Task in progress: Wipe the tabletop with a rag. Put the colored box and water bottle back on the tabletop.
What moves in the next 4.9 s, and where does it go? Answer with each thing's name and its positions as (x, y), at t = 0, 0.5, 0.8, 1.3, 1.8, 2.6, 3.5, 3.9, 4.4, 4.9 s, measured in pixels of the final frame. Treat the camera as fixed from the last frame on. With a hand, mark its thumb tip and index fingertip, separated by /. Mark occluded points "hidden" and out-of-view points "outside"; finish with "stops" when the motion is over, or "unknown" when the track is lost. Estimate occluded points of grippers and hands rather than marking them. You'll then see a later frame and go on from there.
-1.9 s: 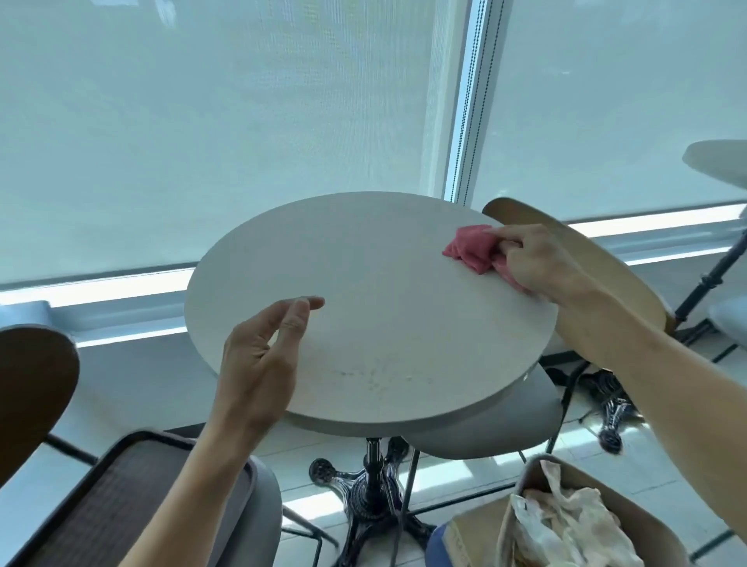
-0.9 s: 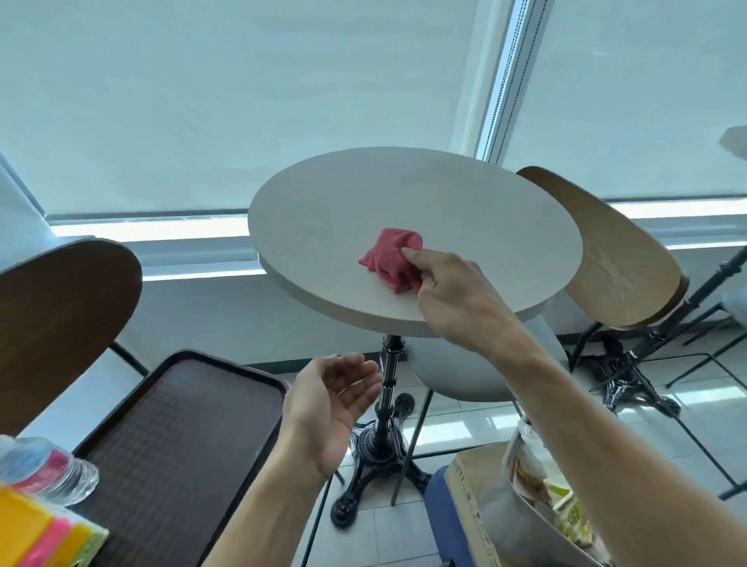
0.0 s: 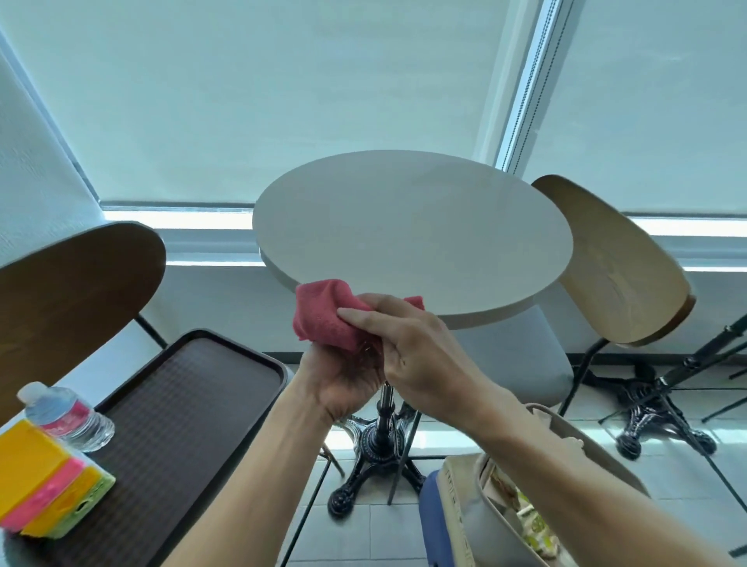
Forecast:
pink rag: (331, 314) (508, 393) (571, 433) (588, 438) (633, 445) (581, 476) (392, 473) (223, 505) (108, 549) (127, 525)
left hand: (368, 310)/(398, 314) (491, 407)/(515, 426) (554, 493)/(567, 477) (603, 439)/(594, 442) (631, 433)/(643, 435) (544, 453)/(536, 422) (350, 483)/(367, 455) (187, 529)/(193, 492) outside/(71, 552) outside/(91, 541)
right hand: (378, 331)/(338, 307) (538, 412)/(519, 376) (602, 442)/(582, 414) (623, 461)/(611, 425) (633, 469)/(578, 467) (637, 456)/(605, 455) (421, 425)/(420, 402) (269, 473)/(242, 452) (153, 503)/(136, 491) (162, 490)/(149, 481)

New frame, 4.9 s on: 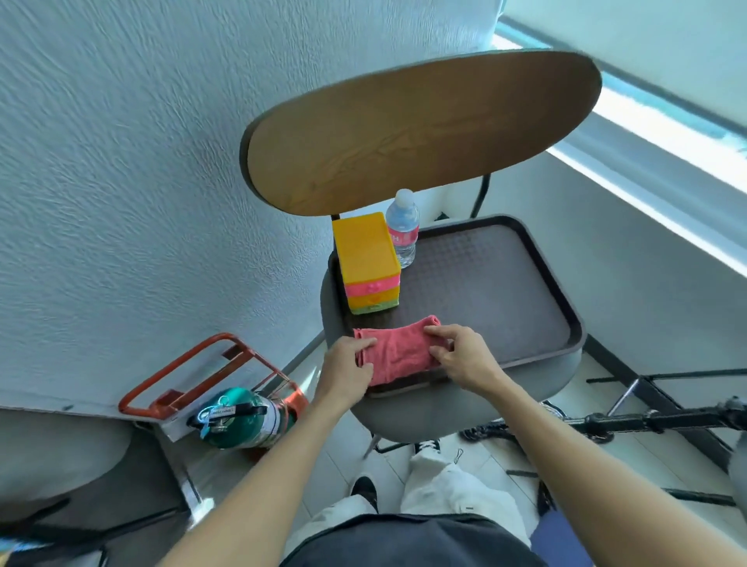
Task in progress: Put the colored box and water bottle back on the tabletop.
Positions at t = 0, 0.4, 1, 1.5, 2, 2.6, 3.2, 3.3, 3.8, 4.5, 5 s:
colored drawer box: (366, 263) (366, 263) (364, 263) (365, 264) (358, 257) (394, 231) outside outside hidden outside outside
left hand: (369, 366)/(376, 340) (367, 353)/(366, 333) (342, 262)/(354, 271) (345, 266)/(354, 280) (333, 257)/(353, 276) (354, 221)/(383, 254) outside/(683, 167) outside unknown
right hand: (435, 350)/(426, 330) (436, 334)/(423, 328) (388, 245)/(389, 279) (386, 253)/(384, 281) (381, 253)/(377, 279) (434, 222)/(410, 265) outside unknown

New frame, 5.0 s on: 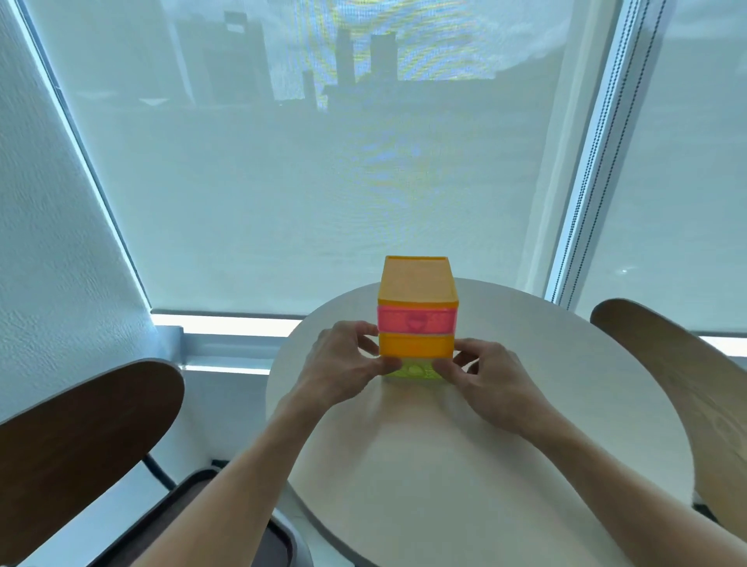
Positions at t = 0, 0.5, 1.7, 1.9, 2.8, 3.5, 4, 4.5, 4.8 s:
colored drawer box: (417, 317) (411, 293) (412, 268) stops
left hand: (400, 358)/(389, 333) (396, 324)/(393, 309) (402, 293)/(397, 281) (403, 292)/(397, 279) (235, 348)/(234, 341) outside outside outside outside
right hand: (434, 355)/(434, 346) (428, 321)/(429, 322) (433, 290)/(438, 305) (432, 289)/(438, 302) (284, 327)/(289, 322) outside/(8, 514) outside/(33, 561) outside outside

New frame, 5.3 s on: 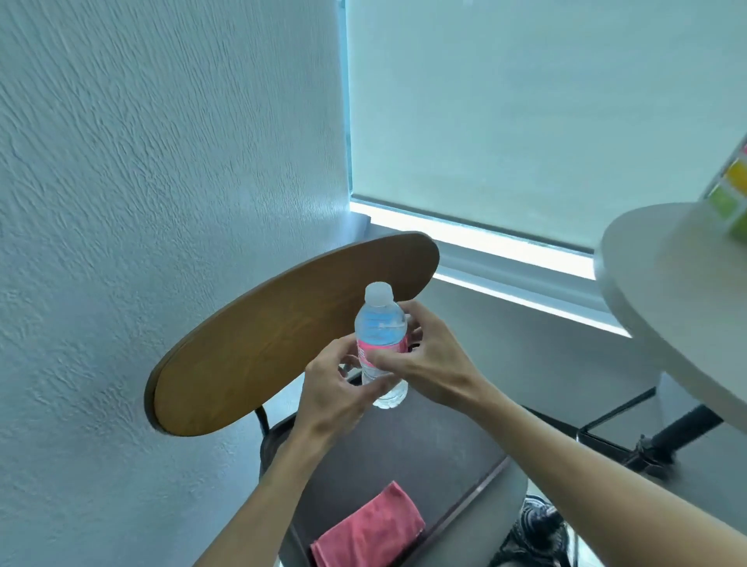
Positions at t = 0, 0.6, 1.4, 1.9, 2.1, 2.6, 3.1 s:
water bottle with pink label: (382, 346) (700, 182) outside outside outside outside outside
left hand: (402, 373)/(380, 336) (743, 229)/(710, 168) outside outside outside outside outside
right hand: (367, 351)/(380, 318) (693, 166)/(720, 134) outside outside outside outside outside

